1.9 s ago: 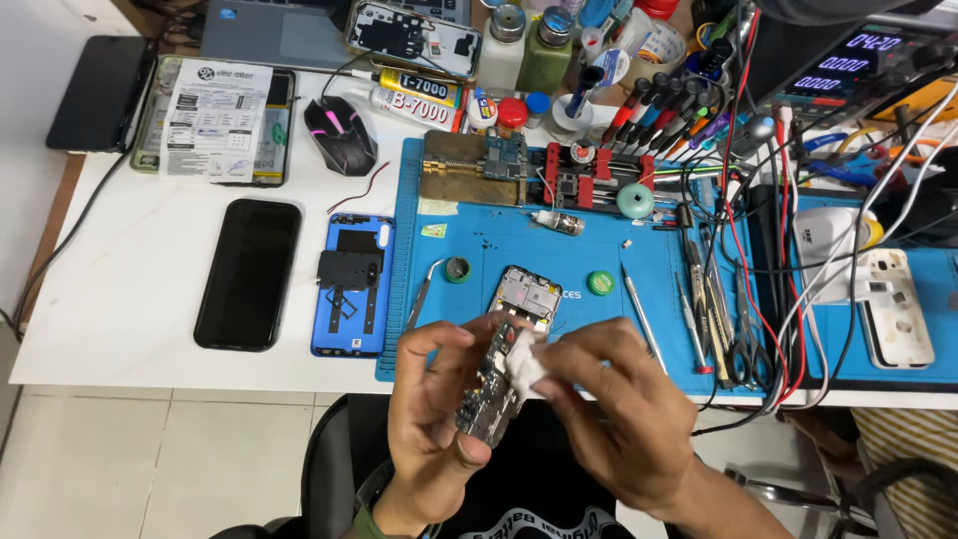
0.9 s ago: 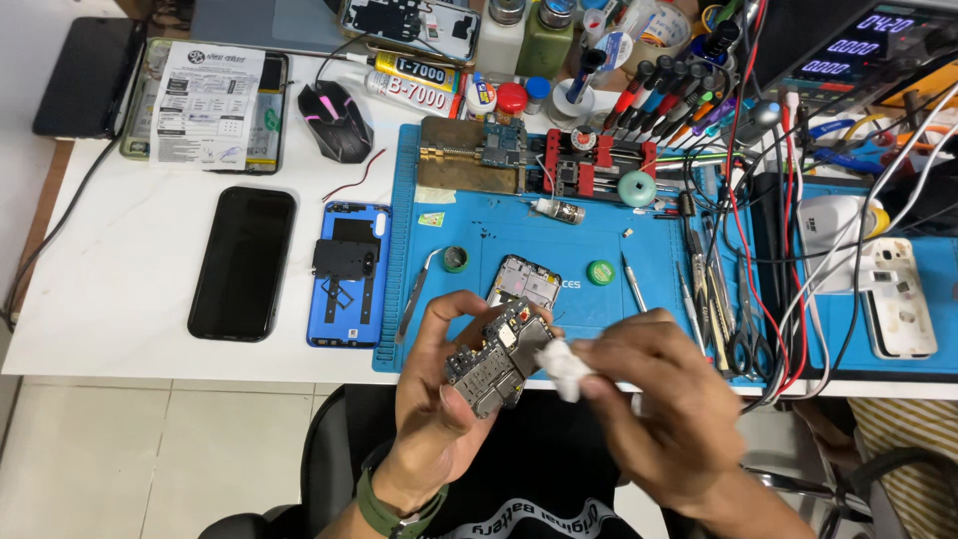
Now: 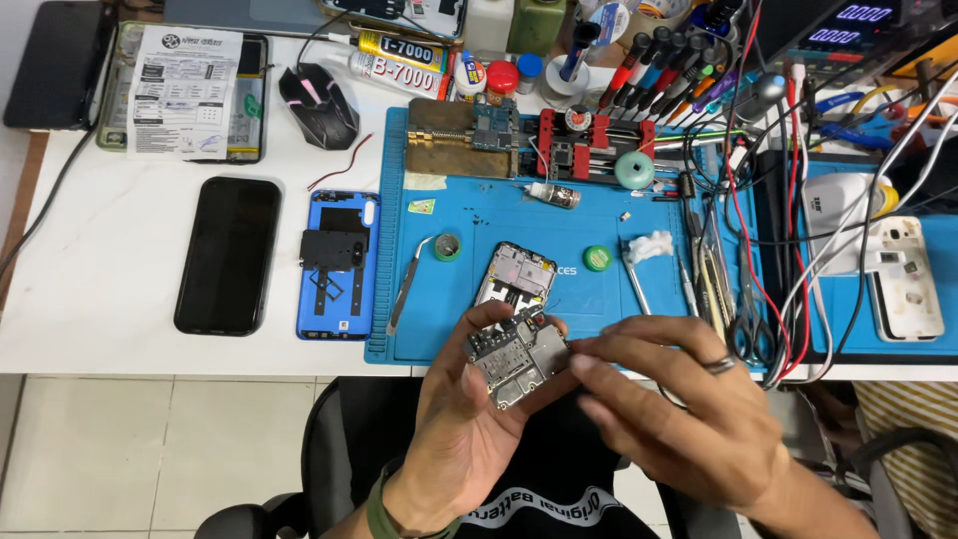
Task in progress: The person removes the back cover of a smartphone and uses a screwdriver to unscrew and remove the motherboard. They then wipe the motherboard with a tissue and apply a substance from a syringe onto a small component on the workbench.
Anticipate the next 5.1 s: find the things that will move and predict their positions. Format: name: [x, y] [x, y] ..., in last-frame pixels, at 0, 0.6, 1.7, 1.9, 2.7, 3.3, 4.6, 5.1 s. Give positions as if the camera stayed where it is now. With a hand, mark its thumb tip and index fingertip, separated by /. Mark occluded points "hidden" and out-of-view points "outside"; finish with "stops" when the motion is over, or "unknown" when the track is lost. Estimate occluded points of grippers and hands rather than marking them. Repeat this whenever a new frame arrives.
phone motherboard: [518, 356] [513, 380] [508, 367] [505, 366] [495, 383] [509, 369] [427, 349] [397, 332]
small metal shield cover with yellow and pink underside: [548, 350] hidden [535, 369] [532, 369] hidden hidden hidden [434, 317]
left hand: [471, 376]/[512, 317] [487, 406]/[499, 337] [471, 377]/[496, 332] [474, 376]/[497, 332] [468, 398]/[476, 346] [491, 389]/[485, 338] [407, 362]/[420, 318] [353, 357]/[388, 297]
right hand: [595, 395]/[592, 353] [562, 410]/[551, 371] [568, 397]/[553, 356] [573, 396]/[552, 356] [550, 402]/[529, 364] [559, 384]/[543, 352] [470, 376]/[460, 336] [621, 289]/[602, 275]

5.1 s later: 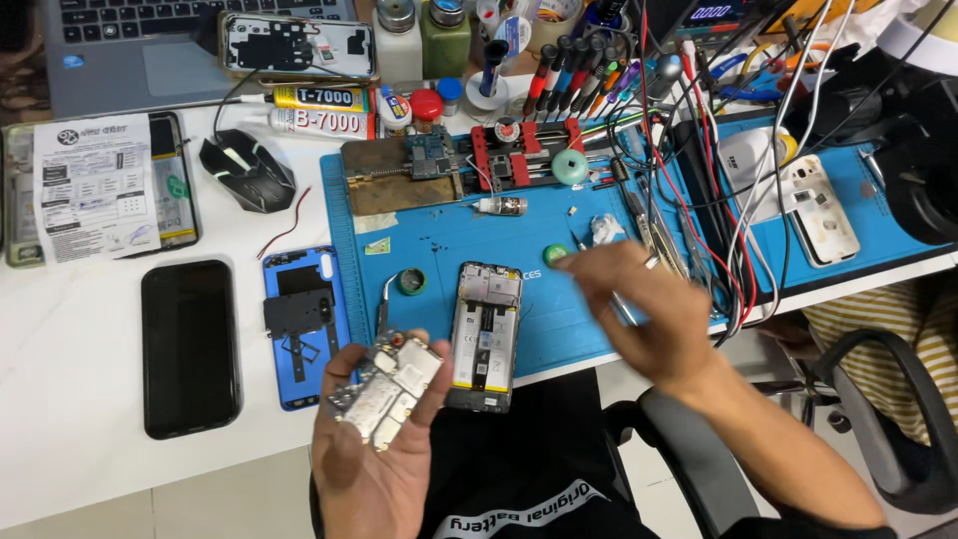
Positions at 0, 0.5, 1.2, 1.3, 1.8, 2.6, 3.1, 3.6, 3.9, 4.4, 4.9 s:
phone motherboard: [385, 389] [382, 387] [483, 385] [486, 387] [484, 375] [521, 379] [531, 384] [535, 379] [540, 381] [555, 403] [462, 358]
small metal shield cover with yellow and pink underside: [418, 364] [410, 367] [513, 375] [518, 379] [519, 363] [549, 361] [559, 366] [562, 362] [568, 363] [616, 195] [553, 229]
cream utility knife: [668, 255] [668, 255] [690, 348] [693, 352] [705, 348] [716, 333] [725, 331] [723, 338] [714, 358] [696, 351] [688, 314]
left hand: [349, 430]/[366, 354] [321, 429]/[374, 338] [412, 405]/[484, 325] [419, 408]/[486, 326] [411, 407]/[481, 320] [484, 429]/[501, 329] [496, 433]/[511, 336] [511, 423]/[512, 335] [527, 428]/[510, 337] [561, 459]/[516, 346] [414, 400]/[453, 311]
right hand: [585, 290]/[565, 281] [667, 256]/[658, 243] [673, 252]/[666, 253] [680, 264]/[672, 268] [660, 274]/[667, 271] [616, 385]/[584, 370] [598, 390]/[588, 378] [596, 376]/[587, 374] [587, 381]/[594, 384] [602, 383]/[620, 382] [641, 235]/[640, 214]

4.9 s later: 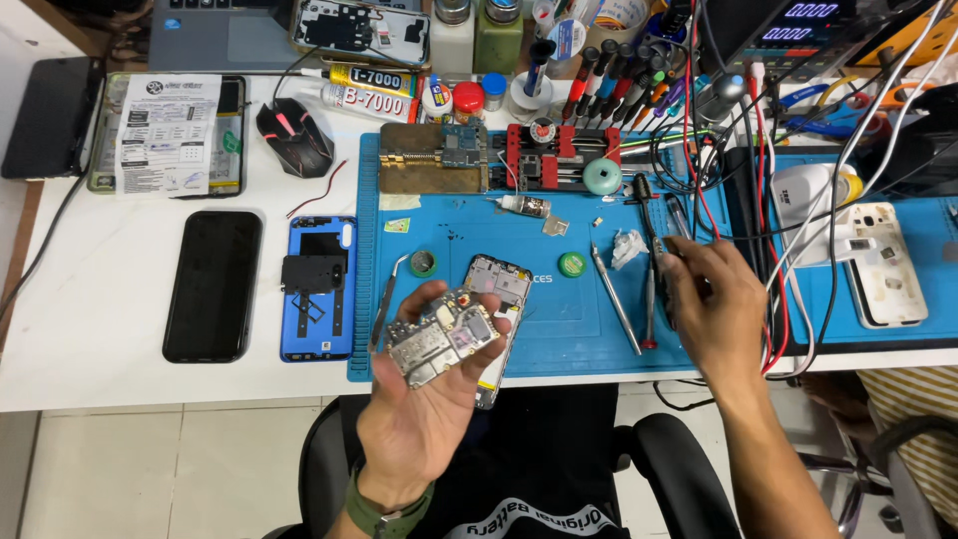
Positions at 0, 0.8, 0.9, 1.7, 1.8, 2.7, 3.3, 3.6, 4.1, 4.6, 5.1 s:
phone motherboard: [442, 337] [444, 355] [445, 357] [486, 404] [484, 392] [488, 350] stops
small metal shield cover with yellow and pink underside: [555, 226] [544, 220] [545, 226] [561, 397] [567, 394] [553, 333] [552, 333] [550, 339] [543, 404] [555, 438] [554, 441]
cream utility knife: [695, 344] [705, 308] stops
left hand: [382, 364]/[446, 292] [384, 389]/[452, 309] [384, 392]/[451, 310] [438, 447]/[488, 344] [451, 430]/[481, 333] [498, 389]/[487, 316] [487, 396]/[472, 306] [488, 392]/[474, 304] [563, 430]/[549, 375] [573, 463]/[555, 412] [577, 465]/[556, 416]
right hand: [670, 258]/[673, 236] [556, 228]/[560, 213] [555, 229]/[563, 208] [619, 454]/[615, 451] [616, 442]/[612, 442] [560, 362]/[582, 319] [557, 350]/[571, 321] [561, 353]/[570, 323] [563, 413]/[569, 344] [576, 448]/[578, 382] [578, 444]/[580, 394]

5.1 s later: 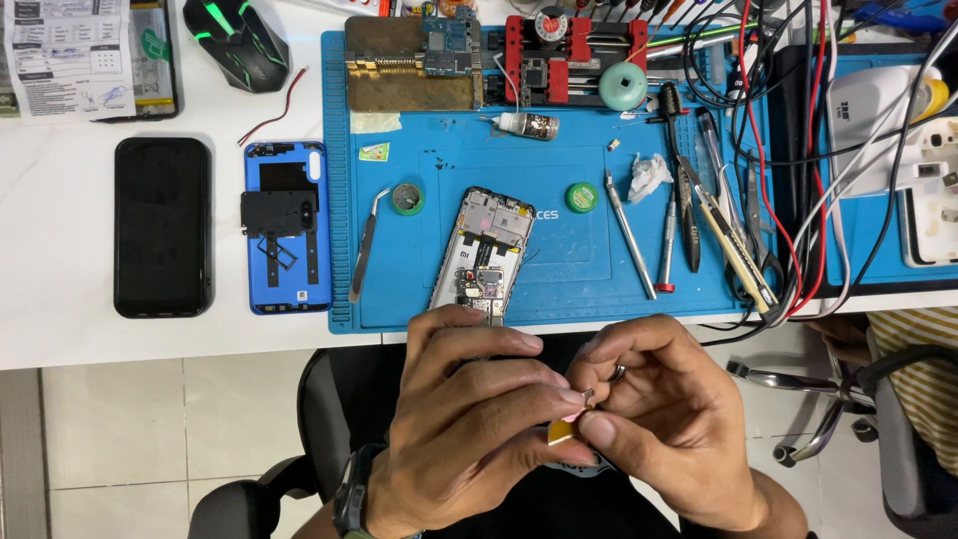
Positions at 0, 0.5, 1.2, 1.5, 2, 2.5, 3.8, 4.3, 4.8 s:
small metal shield cover with yellow and pink underside: [566, 422] [564, 414] [568, 264] stops
syringe of pink paste: hidden hidden hidden hidden hidden hidden [695, 387] [678, 393] [700, 472]
small orange syringe cap: hidden hidden hidden hidden hidden hidden [575, 399] [557, 404] [580, 440]
left hand: [593, 454]/[569, 397] [588, 442]/[569, 386] [533, 338]/[495, 254] [467, 330]/[447, 275] [417, 326]/[410, 302] [435, 324]/[434, 304] [569, 410]/[561, 392] [551, 401]/[554, 394] [578, 437]/[567, 446]
right hand: [592, 421]/[595, 362] [585, 409]/[597, 351] [583, 271]/[573, 253] outside outside outside [849, 377]/[791, 338] [834, 378]/[729, 350] [881, 505]/[665, 538]

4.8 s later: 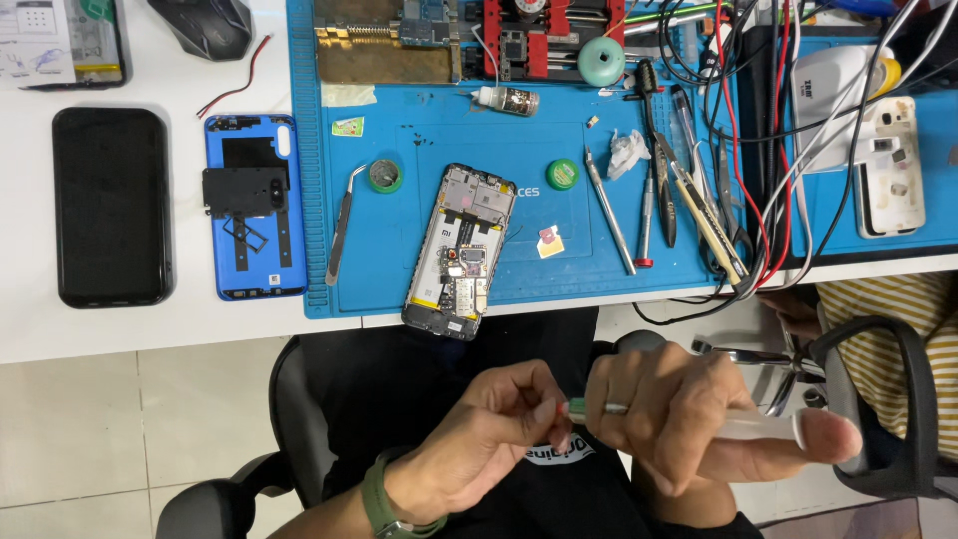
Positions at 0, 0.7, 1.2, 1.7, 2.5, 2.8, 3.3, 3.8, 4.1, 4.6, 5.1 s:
syringe of pink paste: [689, 419] [619, 187] [607, 180] [603, 186] [606, 188] [601, 188] [604, 183] [763, 244] [704, 264] [695, 269] [682, 247]
small orange syringe cap: [563, 407] hidden hidden hidden hidden hidden hidden [584, 314] [571, 309] [577, 309] [585, 292]
left hand: [562, 405]/[551, 414] [557, 325]/[564, 312] [562, 322]/[565, 317] [562, 321]/[565, 317] [563, 322]/[566, 318] [565, 321]/[568, 313] [564, 322]/[568, 310] [574, 315]/[572, 319] [561, 312]/[566, 312] [565, 315]/[569, 316] [536, 312]/[515, 302]
right hand: [859, 433]/[656, 486] [676, 138]/[582, 188] [664, 129]/[583, 181] [669, 130]/[587, 179] [656, 148]/[574, 194] [646, 148]/[566, 195] [656, 150]/[571, 186] [930, 228]/[788, 234] [832, 209]/[734, 253] [826, 221]/[714, 258] [659, 249]/[667, 217]

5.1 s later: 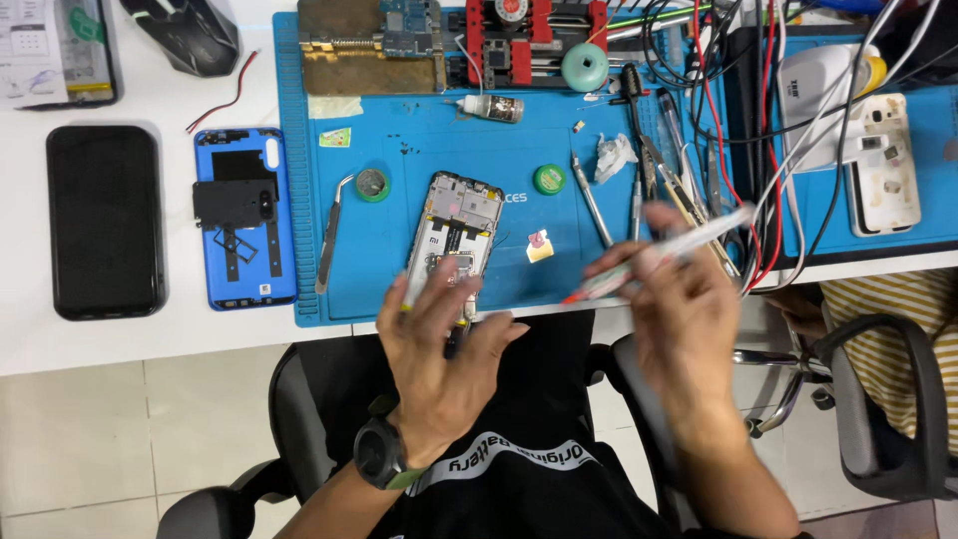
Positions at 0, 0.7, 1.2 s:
syringe of pink paste: [666, 252] [680, 163] [680, 163]
small orange syringe cap: [573, 298] [703, 208] [703, 208]
left hand: [524, 320]/[502, 310] [475, 318]/[420, 296] [489, 322]/[444, 287]
right hand: [643, 254]/[651, 221] [530, 273]/[572, 232] [538, 258]/[571, 220]

